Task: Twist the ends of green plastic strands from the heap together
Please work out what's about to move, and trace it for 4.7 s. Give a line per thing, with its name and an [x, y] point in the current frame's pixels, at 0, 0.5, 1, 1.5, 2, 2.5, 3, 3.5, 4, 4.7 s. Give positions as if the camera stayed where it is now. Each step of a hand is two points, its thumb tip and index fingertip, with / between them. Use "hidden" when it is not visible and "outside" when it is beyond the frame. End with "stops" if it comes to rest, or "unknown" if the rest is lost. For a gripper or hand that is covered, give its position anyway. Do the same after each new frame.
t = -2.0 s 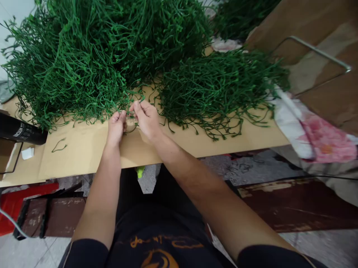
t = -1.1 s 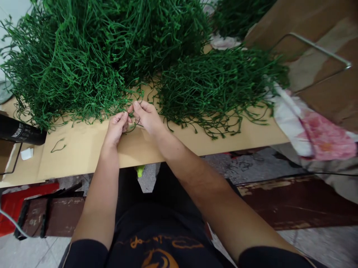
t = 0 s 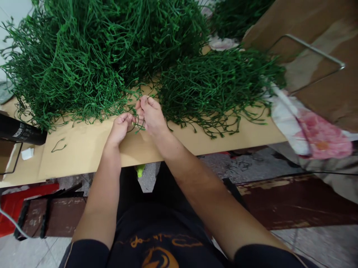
long branched green plastic stem: hidden hidden hidden [108, 146] [89, 156] [114, 162] [118, 141] [142, 163] [141, 169] [143, 142]
left hand: [132, 112]/[132, 121] [124, 108]/[123, 118] [122, 132]/[121, 139] [85, 142]/[88, 146] [103, 131]/[117, 137] [135, 140]/[134, 133] [134, 125]/[133, 133] [134, 126]/[129, 131] [135, 126]/[130, 133] [122, 120]/[120, 124]

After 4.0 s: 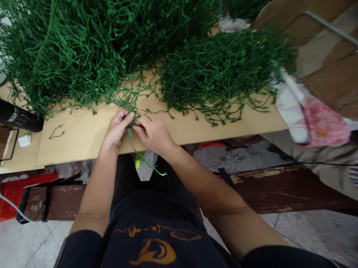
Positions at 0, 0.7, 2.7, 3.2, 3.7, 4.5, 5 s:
long branched green plastic stem: [140, 156] [143, 129] [124, 138] [143, 144] stops
short green plastic strand: hidden hidden [122, 158] [151, 121] hidden hidden hidden
left hand: [135, 112]/[130, 118] [121, 105]/[119, 110] [124, 104]/[119, 110] [128, 106]/[125, 113] [129, 107]/[127, 112] [128, 108]/[126, 113] [128, 111]/[124, 115]
right hand: [134, 126]/[136, 129] [129, 146]/[131, 150] [129, 153]/[139, 158] [152, 127]/[156, 134] [207, 45]/[216, 37] [133, 117]/[135, 122] [142, 102]/[144, 108]

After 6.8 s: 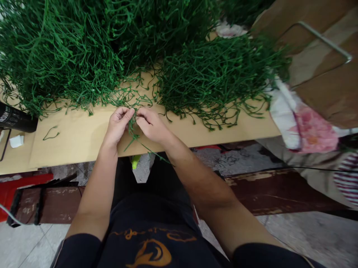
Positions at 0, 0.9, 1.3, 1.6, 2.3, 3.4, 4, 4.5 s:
long branched green plastic stem: [147, 147] [133, 153] [138, 152] [136, 149] [141, 148] [106, 150] [90, 134] [117, 126]
short green plastic strand: [133, 119] [127, 126] [132, 123] [129, 124] hidden hidden hidden hidden
short green plastic strand: hidden hidden hidden hidden hidden [123, 126] [106, 170] hidden
left hand: [134, 109]/[129, 116] [121, 101]/[119, 113] [134, 108]/[131, 114] [131, 112]/[129, 113] [119, 108]/[120, 109] [115, 105]/[118, 111] [113, 107]/[114, 111] [120, 104]/[121, 113]
right hand: [136, 118]/[141, 122] [129, 131]/[138, 136] [134, 125]/[138, 129] [134, 126]/[139, 131] [210, 56]/[203, 67] [124, 134]/[131, 137] [126, 166]/[137, 172] [207, 58]/[209, 52]

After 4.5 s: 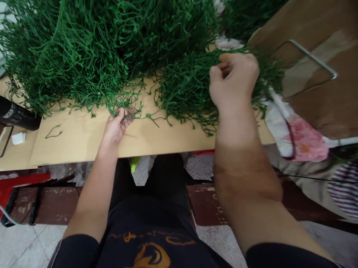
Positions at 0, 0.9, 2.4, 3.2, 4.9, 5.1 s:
long branched green plastic stem: [120, 127] [124, 157] [139, 153] [153, 147] [141, 145] [138, 149]
short green plastic strand: hidden [133, 123] [133, 119] [140, 116] hidden hidden
left hand: [124, 106]/[124, 114] [121, 104]/[125, 111] [121, 101]/[124, 112] [138, 112]/[131, 112] [128, 105]/[125, 121] [130, 107]/[126, 122]
right hand: [209, 66]/[211, 61] [127, 123]/[128, 117] [138, 116]/[143, 126] [146, 110]/[146, 120] unknown

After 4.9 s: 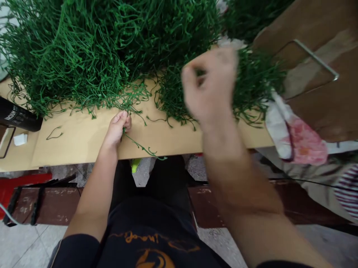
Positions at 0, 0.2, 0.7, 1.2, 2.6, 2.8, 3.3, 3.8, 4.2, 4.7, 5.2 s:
long branched green plastic stem: [141, 147] [138, 151] [143, 146] [142, 141] [139, 144] [139, 145] [142, 141] [141, 142] [144, 141] [145, 137] [143, 138]
short green plastic strand: hidden hidden hidden hidden hidden [131, 113] [138, 116] [140, 120] [144, 124] hidden hidden
left hand: [127, 107]/[125, 123] [129, 109]/[126, 124] [133, 110]/[129, 124] [132, 110]/[132, 118] [128, 109]/[127, 120] [129, 106]/[127, 122] [137, 109]/[131, 123] [139, 110]/[132, 125] [142, 115]/[135, 125] [133, 107]/[133, 120] [131, 108]/[131, 117]

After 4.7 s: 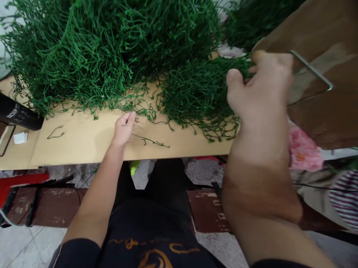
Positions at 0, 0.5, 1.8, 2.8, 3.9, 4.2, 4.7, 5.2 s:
long branched green plastic stem: [148, 139] [145, 140] [143, 145] [145, 148] stops
left hand: [136, 109]/[136, 122] [134, 110]/[134, 119] [128, 106]/[129, 114] [127, 106]/[128, 114] [132, 105]/[127, 121] [133, 104]/[129, 120] [134, 106]/[131, 119] [133, 103]/[128, 118]
right hand: [226, 72]/[229, 66] [137, 116]/[140, 110] [137, 120]/[135, 123] [203, 65]/[209, 59] [141, 110]/[146, 117] [144, 109]/[146, 116] [144, 108]/[142, 120] [228, 69]/[220, 77]

